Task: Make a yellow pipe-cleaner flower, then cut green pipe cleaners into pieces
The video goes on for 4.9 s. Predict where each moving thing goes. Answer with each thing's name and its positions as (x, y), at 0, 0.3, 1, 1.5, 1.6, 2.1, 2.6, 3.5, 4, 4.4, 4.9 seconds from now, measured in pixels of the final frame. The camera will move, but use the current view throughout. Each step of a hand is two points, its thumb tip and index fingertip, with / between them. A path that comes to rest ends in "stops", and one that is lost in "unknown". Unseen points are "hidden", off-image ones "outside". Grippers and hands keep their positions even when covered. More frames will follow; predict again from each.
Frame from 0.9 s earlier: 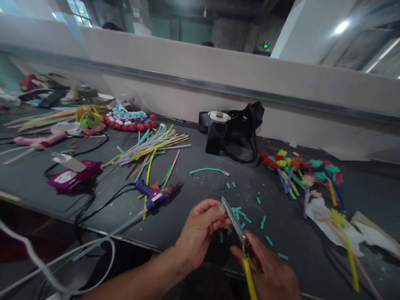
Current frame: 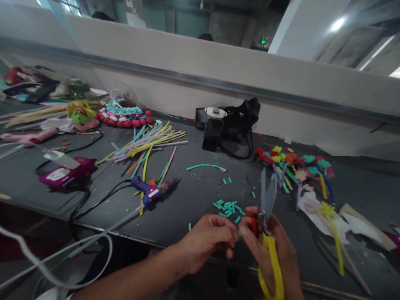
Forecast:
yellow and red handled scissors: (266, 233) (266, 230) (237, 239) (238, 241) (238, 241) (238, 241) (262, 228) (248, 234) (235, 243) stops
short green pipe cleaner piece: (239, 232) (239, 230) (215, 196) (216, 195) (216, 195) (215, 195) (236, 231) (220, 201) (214, 194) stops
left hand: (239, 237)/(238, 240) (242, 237)/(239, 238) (218, 202)/(218, 204) (219, 202)/(218, 205) (219, 202)/(219, 206) (218, 203)/(218, 205) (234, 240)/(234, 240) (222, 211)/(220, 213) (216, 204)/(213, 203) stops
right hand: (245, 228)/(249, 215) (246, 224)/(251, 213) (230, 238)/(234, 225) (230, 240)/(234, 226) (230, 240)/(234, 226) (230, 241)/(233, 226) (242, 226)/(246, 214) (235, 230)/(240, 218) (225, 240)/(231, 225) (224, 240)/(228, 227) (224, 241)/(228, 228)

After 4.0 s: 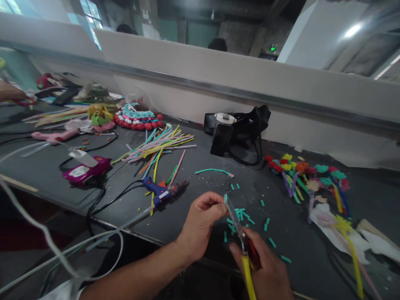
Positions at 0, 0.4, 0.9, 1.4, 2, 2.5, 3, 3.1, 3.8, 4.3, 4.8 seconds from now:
yellow and red handled scissors: (244, 249) (244, 249) (244, 250) (244, 251) (249, 246) (263, 236) (255, 231) (254, 229) (235, 281) (235, 285) (230, 284)
short green pipe cleaner piece: (226, 198) (225, 199) (225, 199) (226, 200) (228, 203) (233, 235) (227, 233) (225, 235) (213, 219) (214, 221) (211, 220)
left hand: (228, 208)/(225, 207) (229, 208)/(226, 209) (229, 209)/(225, 209) (229, 209)/(225, 209) (230, 212)/(228, 212) (229, 247)/(231, 245) (229, 242)/(223, 242) (227, 240)/(222, 241) (215, 228)/(212, 230) (216, 231)/(214, 234) (212, 231)/(210, 232)
right hand: (234, 246)/(240, 231) (233, 245)/(237, 233) (233, 247)/(237, 234) (234, 248)/(237, 234) (238, 243)/(241, 234) (240, 231)/(245, 218) (234, 226)/(240, 214) (234, 224)/(239, 212) (226, 275)/(232, 255) (225, 279)/(231, 257) (220, 279)/(227, 257)

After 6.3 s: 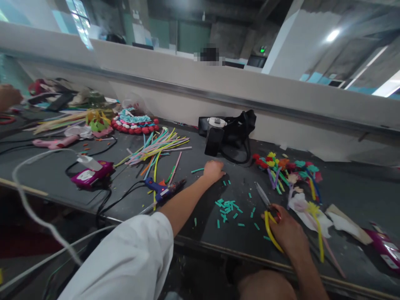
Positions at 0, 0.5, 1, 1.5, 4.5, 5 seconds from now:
yellow and red handled scissors: (269, 209) (273, 212) (272, 210) (275, 213) hidden (263, 220)
long green pipe cleaner with pink tip: (202, 169) (208, 181) (204, 216) (184, 217) (182, 221) (183, 226)
left hand: (225, 171)/(222, 168) (225, 169)/(223, 165) (214, 197)/(212, 197) (194, 203)/(196, 203) (193, 204)/(196, 204) (204, 206)/(208, 201)

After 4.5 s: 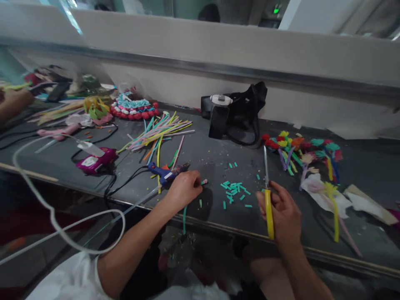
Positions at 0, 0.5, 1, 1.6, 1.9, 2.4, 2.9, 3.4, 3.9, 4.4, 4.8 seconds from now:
yellow and red handled scissors: hidden (271, 201) (283, 208) (269, 217) (264, 209) (265, 203) (266, 197) (252, 203) (248, 209) (235, 223) (236, 224)
long green pipe cleaner with pink tip: (186, 203) (187, 208) (189, 201) (191, 195) stops
short green pipe cleaner piece: (224, 205) (224, 205) (224, 205) (227, 203) (244, 207) (247, 209) (249, 210) (235, 206) (235, 207) (215, 181) (217, 182)
left hand: (196, 187)/(199, 187) (207, 189)/(212, 183) (214, 190)/(214, 191) (222, 205)/(225, 206) (236, 210)/(236, 213) (240, 223)/(228, 227) outside (234, 207)/(233, 207) (233, 212)/(229, 213) (217, 188)/(214, 188) (219, 189)/(216, 189)

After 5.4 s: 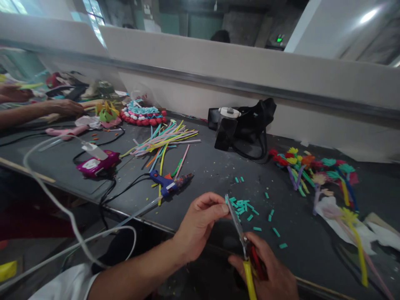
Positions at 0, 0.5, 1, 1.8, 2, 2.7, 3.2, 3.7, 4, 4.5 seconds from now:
yellow and red handled scissors: (246, 253) (244, 252) (249, 251) (271, 248) (276, 247) (245, 251) (243, 253) (244, 254) (250, 253) (272, 251)
short green pipe cleaner piece: (226, 199) (226, 199) (227, 203) (244, 240) (248, 243) (224, 201) (223, 201) (225, 201) (225, 202) (245, 236)
left hand: (229, 208)/(226, 208) (229, 208)/(225, 208) (230, 210)/(226, 211) (241, 245)/(242, 248) (250, 244)/(243, 248) (224, 208)/(222, 210) (224, 208)/(222, 210) (226, 209)/(224, 212) (226, 208)/(223, 212) (239, 238)/(242, 248)
right hand: (234, 258)/(244, 237) (234, 256)/(243, 235) (239, 253)/(247, 236) (253, 237)/(264, 227) (252, 238)/(263, 226) (236, 252)/(248, 236) (234, 250)/(245, 237) (237, 250)/(246, 236) (238, 248)/(248, 237) (252, 244)/(266, 232)

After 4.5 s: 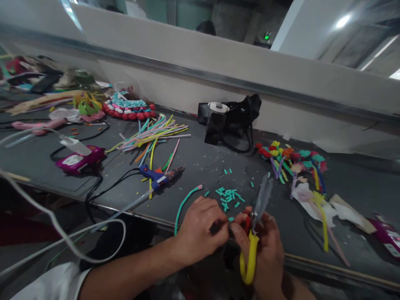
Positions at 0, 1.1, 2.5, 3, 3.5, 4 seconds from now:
yellow and red handled scissors: (253, 229) (240, 236) (234, 241) (252, 237) (257, 245) (244, 234)
short green pipe cleaner piece: (231, 219) (215, 195) (213, 196) (231, 233) (230, 240) (220, 204)
left hand: (225, 222)/(227, 229) (217, 203)/(214, 203) (215, 204)/(212, 205) (223, 235)/(226, 237) (228, 240)/(230, 243) (221, 210)/(217, 215)
right hand: (237, 226)/(249, 214) (229, 233)/(238, 221) (224, 234)/(233, 224) (235, 231)/(246, 220) (239, 234)/(248, 225) (232, 230)/(243, 221)

